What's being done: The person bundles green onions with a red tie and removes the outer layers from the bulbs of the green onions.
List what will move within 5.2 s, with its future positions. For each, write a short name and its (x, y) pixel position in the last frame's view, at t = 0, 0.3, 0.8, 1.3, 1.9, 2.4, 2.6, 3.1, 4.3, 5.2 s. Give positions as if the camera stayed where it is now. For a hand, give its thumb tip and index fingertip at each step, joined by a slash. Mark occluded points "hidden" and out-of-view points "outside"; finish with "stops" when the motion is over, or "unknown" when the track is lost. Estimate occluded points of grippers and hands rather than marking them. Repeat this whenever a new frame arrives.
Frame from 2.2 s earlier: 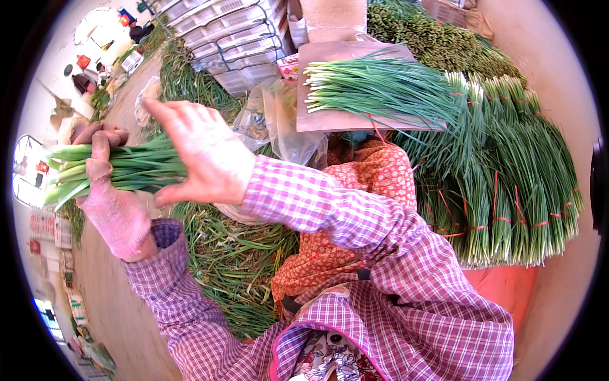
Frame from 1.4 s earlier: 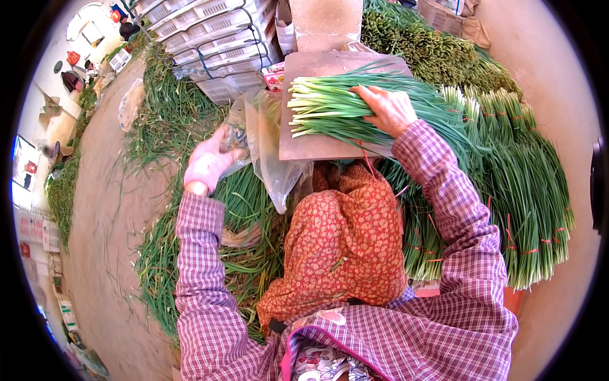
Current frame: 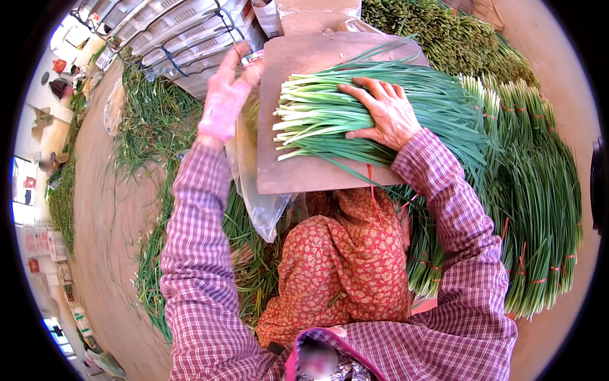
large bunch of green onions: (371, 116) (390, 109) (397, 106) (405, 106) (404, 101) (417, 110) (423, 120) (412, 118) (420, 121) (412, 122)
red tie: (371, 186) (371, 186) (371, 186) (366, 145) (357, 100) (360, 129) (363, 142) (364, 118) (363, 122) (356, 124)
left hand: (270, 61)/(257, 46) (328, 172)/(352, 99) (335, 131)/(344, 72) (333, 129)/(338, 69) (326, 53)/(317, 53) (343, 82)/(333, 89) (342, 98)/(335, 99) (307, 35)/(298, 37) (323, 71)/(313, 74) (348, 79)/(343, 74)
right hand: (348, 135)/(344, 84) (344, 126)/(340, 84) (398, 158)/(387, 139) (352, 152)/(349, 145) (353, 94)/(360, 93) (353, 112)/(358, 106) (356, 123)/(361, 114) (355, 107)/(358, 101) (352, 113)/(356, 102) (351, 117)/(356, 107)

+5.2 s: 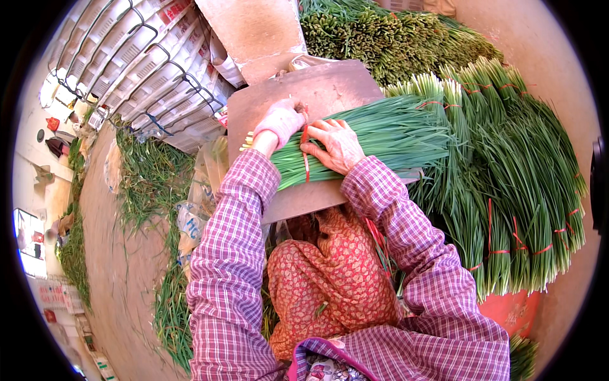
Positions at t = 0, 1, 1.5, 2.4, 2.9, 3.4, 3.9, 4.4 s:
large bunch of green onions: (357, 136) (359, 142) (360, 142) (360, 144) (359, 143) (360, 144) (343, 144) (339, 168)
left hand: (302, 112)/(298, 109) (304, 129)/(306, 127) (306, 131)/(308, 128) (307, 136)/(309, 129) (321, 174)/(307, 130) (321, 173)/(306, 136) (302, 177)/(290, 110) (292, 179)/(291, 147)
right hand: (304, 147)/(308, 137) (313, 139)/(319, 134) (312, 138)/(317, 133) (311, 138)/(319, 133) (309, 140)/(323, 137) (317, 131)/(319, 128) (316, 99)/(315, 97) (291, 105)/(291, 104)

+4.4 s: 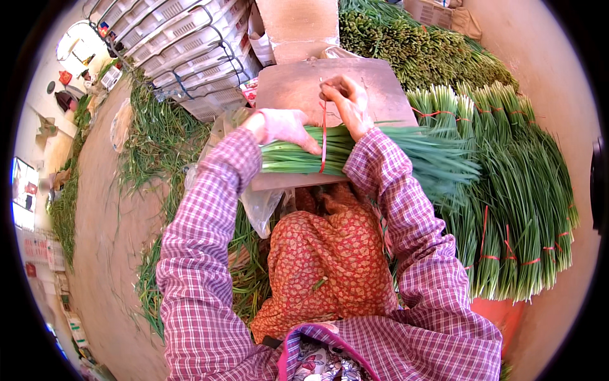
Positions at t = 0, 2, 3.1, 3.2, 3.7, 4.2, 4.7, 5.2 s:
large bunch of green onions: (357, 150) (378, 134) (318, 67) (322, 74) (323, 50) (333, 83) (343, 137) (342, 144)
red tie: (324, 141) (332, 129) (327, 127) (329, 130) (323, 110) (325, 122) (339, 156) (340, 162)
left hand: (313, 152)/(314, 126) (269, 159)/(291, 158) (300, 99)/(274, 59) (286, 131)/(265, 84) (339, 81)/(326, 48) (335, 74)/(338, 86) (311, 172)/(299, 172) (303, 197)/(300, 193)
right hand: (324, 86)/(323, 85) (344, 95)/(337, 100) (356, 96)/(348, 99) (356, 96)/(349, 98) (364, 58)/(354, 61) (367, 105)/(361, 103) (371, 155)/(366, 153) (373, 160)/(368, 157)

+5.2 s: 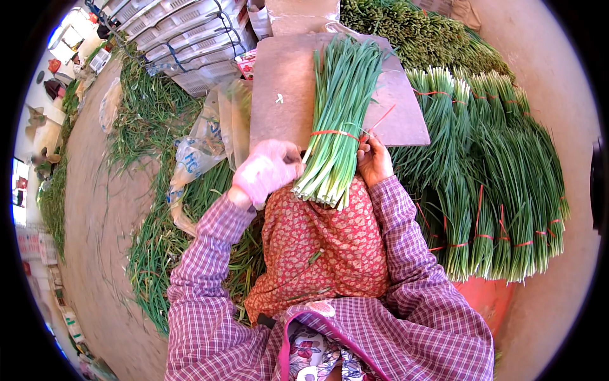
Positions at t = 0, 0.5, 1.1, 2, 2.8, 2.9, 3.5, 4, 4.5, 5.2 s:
large bunch of green onions: (341, 114) (336, 105) (376, 81) (368, 106) (377, 108) (360, 97) (155, 110) (101, 174) (82, 215) (84, 225)
red tie: (338, 132) (327, 129) (315, 66) (329, 77) (339, 130) (337, 111) (188, 155) (153, 191) (118, 223) (105, 226)
left hand: (301, 166)/(298, 161) (305, 169)/(285, 124) (292, 143)/(289, 87) (340, 128)/(327, 104) (339, 121)/(328, 98) (332, 117)/(317, 94) (136, 154)/(192, 111) (120, 186)/(138, 162) (90, 234)/(101, 190) (83, 242)/(93, 199)
right hand: (372, 133)/(367, 129) (358, 121)/(352, 119) (322, 71)/(323, 74) (327, 63)/(325, 64) (344, 145)/(339, 146) (363, 139)/(354, 134) (197, 182)/(213, 102) (185, 219)/(177, 210) (201, 268)/(194, 251) (204, 278)/(197, 266)

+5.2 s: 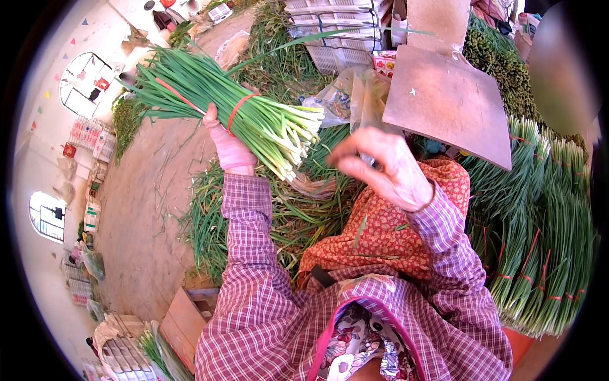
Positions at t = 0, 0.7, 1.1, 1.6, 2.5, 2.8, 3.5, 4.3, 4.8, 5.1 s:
large bunch of green onions: (217, 95) (209, 100) (211, 97) (206, 100) (215, 97) (232, 62) (263, 52) (221, 39) (274, 36) (275, 35)
red tie: (238, 108) (225, 105) (228, 104) (225, 107) (243, 112) (270, 113) (285, 101) (226, 83) (282, 80) (281, 77)
left hand: (209, 105)/(237, 84) (199, 106)/(226, 85) (200, 107)/(228, 83) (194, 114)/(225, 84) (211, 112)/(234, 84) (252, 93)/(268, 79) (252, 75)/(290, 60) (214, 55)/(230, 44) (259, 42)/(294, 35) (260, 41)/(295, 37)
right hand: (342, 164)/(339, 154) (345, 177)/(344, 161) (307, 155)/(313, 149) (314, 154)/(314, 151) (317, 164)/(318, 158) (340, 177)/(342, 169) (341, 141)/(344, 134) (336, 202)/(340, 195) (332, 116)/(329, 98) (337, 122)/(337, 119)

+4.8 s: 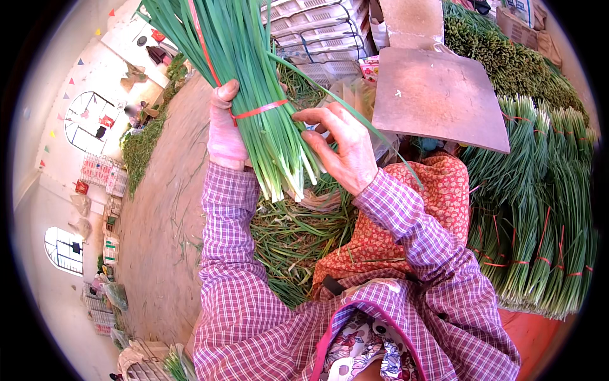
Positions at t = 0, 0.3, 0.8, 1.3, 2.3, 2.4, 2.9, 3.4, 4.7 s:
large bunch of green onions: (245, 71) (246, 70) (249, 69) (264, 76) (256, 75) (251, 70) (230, 74) (275, 73) (562, 156)
red tie: (260, 110) (259, 107) (263, 107) (275, 110) (273, 109) (268, 105) (252, 109) (275, 129) hidden
left hand: (231, 80)/(265, 65) (233, 79)/(267, 67) (237, 79)/(271, 68) (252, 83)/(285, 75) (252, 81)/(266, 73) (247, 79)/(264, 71) (231, 84)/(245, 75) (274, 102)/(268, 81) (467, 118)/(493, 81)
right hand: (311, 134)/(305, 118) (317, 139)/(316, 136) (319, 144)/(313, 131) (334, 157)/(338, 148) (312, 146)/(318, 138) (319, 166)/(322, 160) (337, 153)/(338, 139) (380, 79)/(383, 77) (561, 144)/(578, 135)

